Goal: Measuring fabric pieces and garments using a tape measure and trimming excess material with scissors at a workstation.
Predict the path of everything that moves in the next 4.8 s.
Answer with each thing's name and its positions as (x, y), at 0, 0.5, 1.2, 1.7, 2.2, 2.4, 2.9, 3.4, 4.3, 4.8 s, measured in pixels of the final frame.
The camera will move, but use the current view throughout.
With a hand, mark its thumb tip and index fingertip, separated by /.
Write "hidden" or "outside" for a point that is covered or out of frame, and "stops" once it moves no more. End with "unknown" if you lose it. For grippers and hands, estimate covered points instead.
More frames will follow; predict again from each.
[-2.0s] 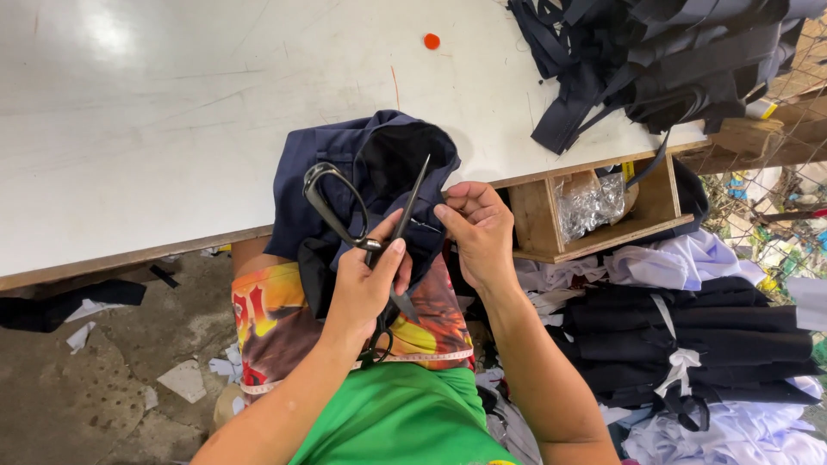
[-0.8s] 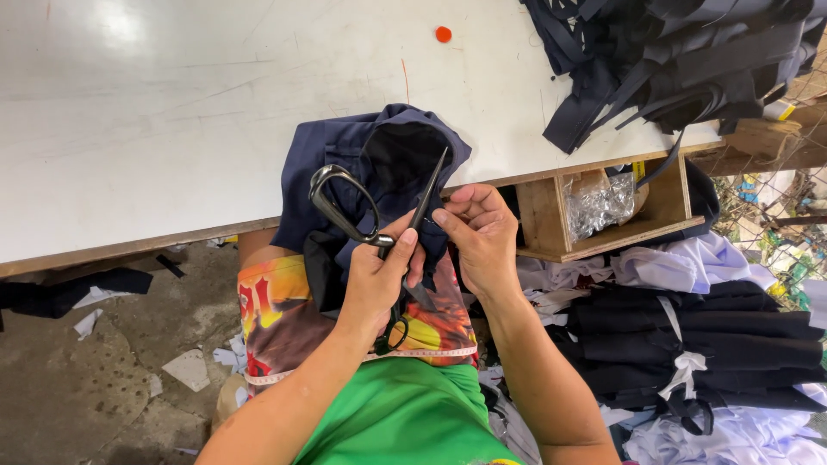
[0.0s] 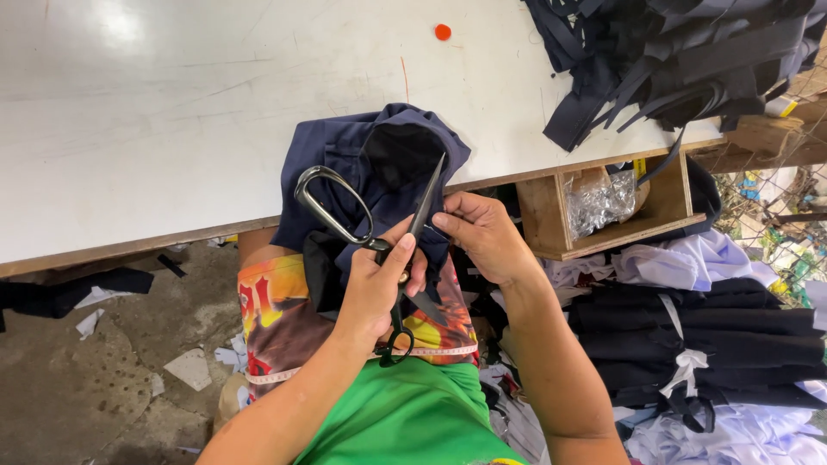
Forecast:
black tailor's scissors: (394, 253) (395, 252) (393, 252) (390, 251) (386, 253) (388, 254) (385, 251) (384, 255) (381, 258) (378, 271)
left hand: (413, 238)/(425, 213) (411, 236)/(422, 211) (409, 239)/(419, 212) (406, 234)/(418, 210) (402, 236)/(414, 211) (405, 241)/(413, 212) (400, 235)/(413, 210) (400, 242)/(410, 214) (398, 239)/(412, 223) (391, 257)/(412, 241)
right hand: (432, 216)/(434, 219) (429, 215)/(432, 219) (435, 218)/(434, 222) (425, 216)/(428, 221) (426, 216)/(429, 221) (427, 219)/(429, 223) (425, 218)/(428, 223) (422, 219)/(425, 223) (418, 231)/(425, 229) (435, 178)/(439, 172)

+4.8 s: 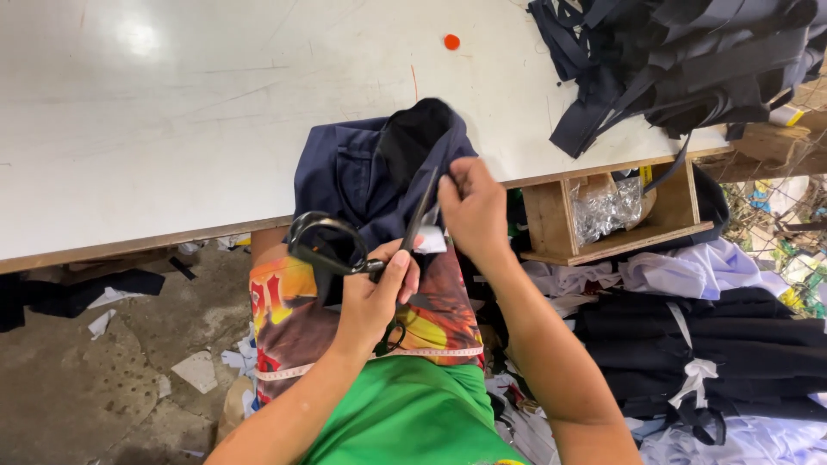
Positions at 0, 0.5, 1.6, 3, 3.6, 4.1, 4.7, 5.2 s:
black tailor's scissors: (388, 266) (420, 252) (404, 251) (389, 250) (385, 247) stops
left hand: (401, 252)/(421, 238) (445, 234)/(465, 222) (428, 240)/(435, 214) (413, 243)/(420, 217) (409, 240)/(418, 219) (412, 246)/(419, 221) (409, 240)/(417, 219) (406, 240)/(416, 219)
right hand: (444, 179)/(447, 174) (439, 192)/(452, 200) (440, 214)/(441, 220) (436, 223)/(436, 230) (433, 230)/(431, 238) (436, 229)/(433, 237) (436, 228)/(436, 235) (425, 230)/(423, 237)

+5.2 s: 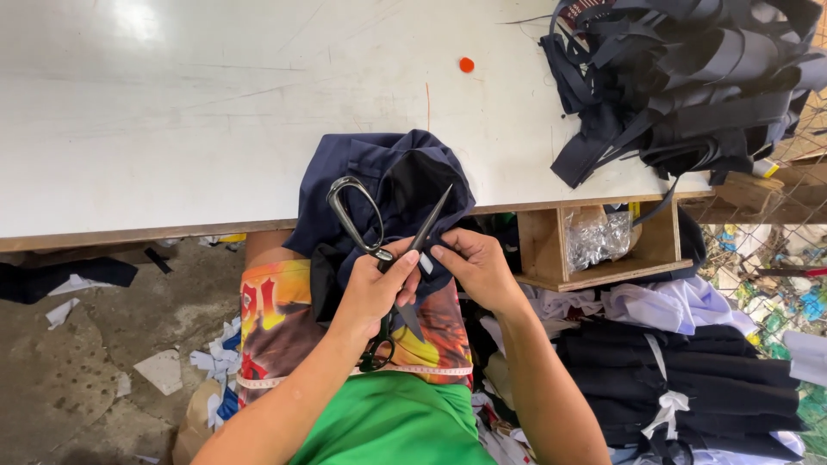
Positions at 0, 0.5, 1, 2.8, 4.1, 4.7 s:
black tailor's scissors: (392, 262) (394, 269) (391, 262) (159, 82) stops
navy blue shorts: (381, 216) (381, 218) (381, 218) (405, 227) (413, 259) (411, 287)
right hand: (434, 247)/(431, 254) (434, 245)/(429, 252) (439, 247)/(433, 255) (491, 270)/(491, 278) (448, 333)/(465, 350) (485, 320)/(477, 346)

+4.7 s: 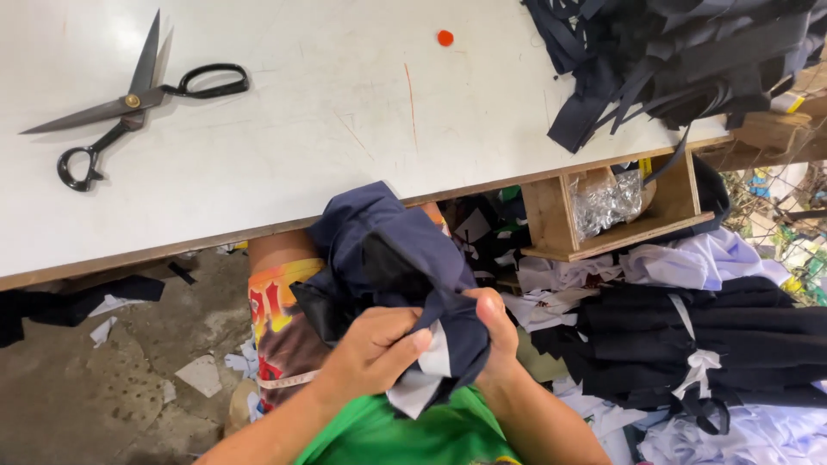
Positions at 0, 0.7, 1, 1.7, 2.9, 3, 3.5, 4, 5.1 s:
navy blue shorts: (398, 274) (399, 259) (398, 259) (392, 280) (395, 271) (396, 289) (333, 270) (262, 332) (265, 305)
left hand: (424, 330)/(394, 347) (430, 305)/(396, 323) (432, 301)/(401, 320) (414, 329)/(383, 350) (397, 295)/(391, 296) (378, 288)/(377, 248) (293, 169)/(280, 157) (124, 373)/(127, 336) (172, 304)/(176, 310)
right hand: (478, 300)/(473, 326) (428, 301)/(471, 328) (432, 297)/(460, 318) (450, 302)/(476, 321) (435, 303)/(434, 301) (444, 297)/(440, 300) (388, 258)/(414, 101) (410, 183)/(393, 199) (312, 268)/(310, 235)

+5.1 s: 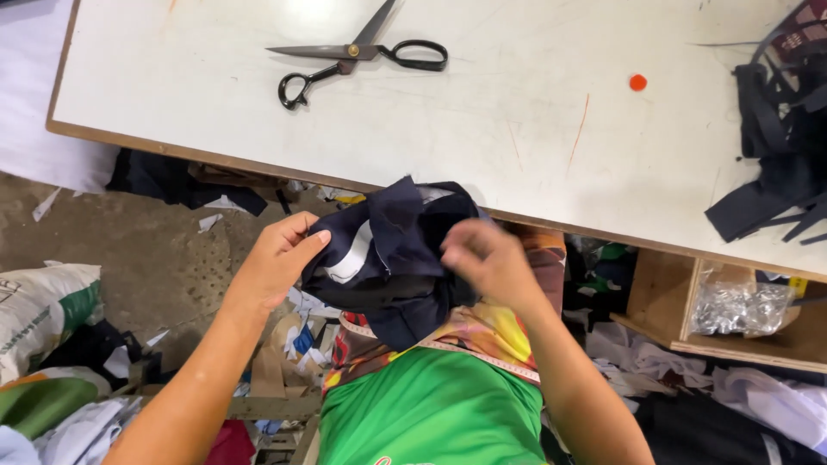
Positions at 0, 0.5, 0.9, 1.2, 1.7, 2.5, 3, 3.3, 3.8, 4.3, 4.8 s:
navy blue shorts: (394, 265) (393, 262) (395, 256) (421, 206) (418, 196) (410, 266) (415, 291) (411, 298) (415, 300) (421, 295) (356, 294)
left hand: (327, 233)/(328, 239) (322, 220)/(328, 224) (330, 206)/(334, 209) (341, 164)/(350, 170) (336, 155)/(341, 165) (342, 302)/(368, 306) (323, 365)/(308, 375) (356, 415)/(328, 410) (385, 362)/(405, 361) (408, 393)/(416, 371) (292, 310)/(304, 298)
right hand: (447, 250)/(455, 221) (394, 247)/(414, 197) (431, 218)/(438, 185) (479, 161)/(486, 108) (472, 170)/(469, 125) (452, 267)/(458, 230) (486, 387)/(481, 347) (489, 392)/(490, 391) (491, 402)/(485, 403) (512, 375)/(502, 375) (392, 266)/(384, 259)

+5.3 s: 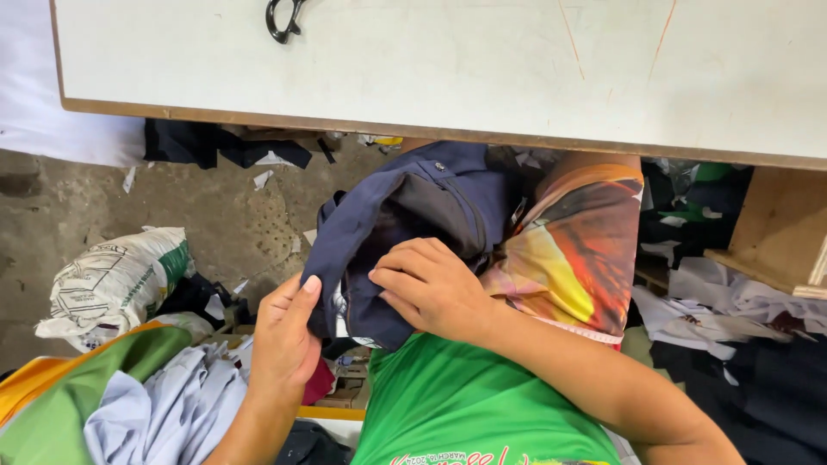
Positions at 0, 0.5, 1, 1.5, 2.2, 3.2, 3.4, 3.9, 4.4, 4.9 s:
navy blue shorts: (394, 232) (396, 232) (396, 231) (404, 225) (408, 228) (417, 223) stops
left hand: (316, 278)/(334, 264) (320, 273)/(341, 269) (351, 280)/(357, 264) (337, 269)/(353, 269) (336, 261)/(346, 256) (376, 274)/(376, 279) (382, 288)/(374, 286) (380, 293)/(378, 283) (384, 285)/(384, 280) (389, 294)/(388, 267)
right hand: (377, 288)/(373, 272) (397, 278)/(388, 268) (401, 250)/(387, 223) (383, 259)/(367, 247) (391, 274)/(391, 273) (409, 275)/(406, 273) (418, 267)/(418, 277) (409, 277)/(413, 281) (412, 272)/(411, 277) (404, 281)/(403, 280)

